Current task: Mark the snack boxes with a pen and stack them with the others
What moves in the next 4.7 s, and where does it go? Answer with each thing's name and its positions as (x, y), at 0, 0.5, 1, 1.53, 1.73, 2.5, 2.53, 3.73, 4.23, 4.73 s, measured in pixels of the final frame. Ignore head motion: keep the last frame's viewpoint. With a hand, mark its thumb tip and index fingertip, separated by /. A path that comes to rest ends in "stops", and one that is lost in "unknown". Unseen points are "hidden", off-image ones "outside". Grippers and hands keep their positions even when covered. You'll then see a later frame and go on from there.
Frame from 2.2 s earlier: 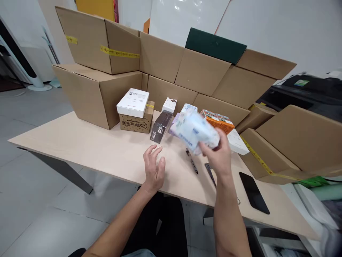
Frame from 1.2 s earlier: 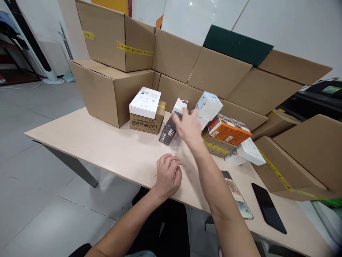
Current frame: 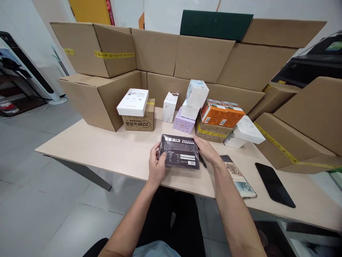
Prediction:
dark brown 20% snack box: (180, 151) (180, 151) (188, 153) (188, 149) (188, 151) (188, 156) (188, 156) (183, 153) (185, 154) (187, 155)
black pen: (203, 160) (199, 148) (214, 152) (213, 140) (218, 140) (239, 143) (241, 147) (200, 145) (205, 143) (205, 147)
left hand: (163, 152)/(161, 143) (164, 150)/(165, 143) (163, 145)/(168, 140) (166, 146)/(169, 138) unknown
right hand: (195, 135)/(188, 140) (201, 151)/(202, 151) (206, 157)/(207, 159) (209, 141)/(210, 150) unknown

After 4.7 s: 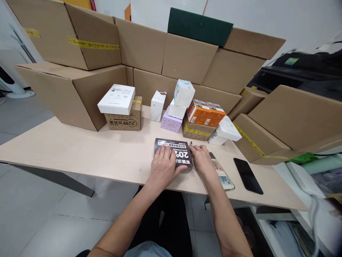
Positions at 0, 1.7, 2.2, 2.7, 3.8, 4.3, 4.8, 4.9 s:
dark brown 20% snack box: (174, 154) (184, 154) (184, 154) (184, 154) (172, 164) (261, 120) (236, 113) (234, 112)
black pen: (191, 146) hidden hidden hidden hidden (188, 156) stops
phone in patterned case: (222, 172) (167, 164) (166, 164) (178, 163) (214, 167) stops
right hand: (192, 152)/(187, 146) (179, 155)/(157, 152) (178, 154)/(158, 150) (189, 154)/(171, 148) (185, 160)/(184, 150) (260, 137)/(298, 138) unknown

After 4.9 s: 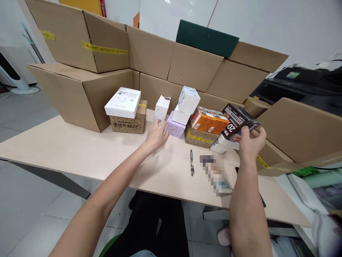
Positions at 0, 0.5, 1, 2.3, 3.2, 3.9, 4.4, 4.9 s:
white Super Meal snack box: (161, 109) (162, 107) (160, 124) (176, 153) (174, 155) (180, 153) (177, 148) (174, 151)
left hand: (167, 130)/(168, 122) (167, 112)/(164, 105) (165, 137)/(159, 127) (156, 143)/(156, 131) (149, 147)/(154, 142) (154, 153)/(160, 157) (154, 143)/(157, 153) (155, 149)/(154, 150)
right hand: (244, 128)/(256, 126) (249, 149)/(253, 151) (246, 153)/(250, 153) (192, 157)/(193, 144) (194, 156)/(187, 148) unknown

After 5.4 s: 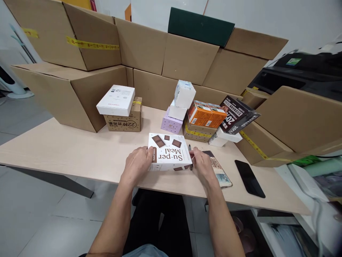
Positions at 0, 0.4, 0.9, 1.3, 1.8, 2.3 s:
black pen: (191, 153) (190, 150) (192, 137) (186, 139) (184, 139) (205, 142)
left hand: (152, 147)/(150, 156) (179, 160)/(178, 155) (184, 163)/(180, 152) (183, 163)/(178, 154) stops
right hand: (194, 150)/(187, 156) (190, 160)/(186, 161) (186, 134)/(181, 134) (173, 138)/(175, 142) (172, 139)/(174, 143) (194, 137)/(193, 135)

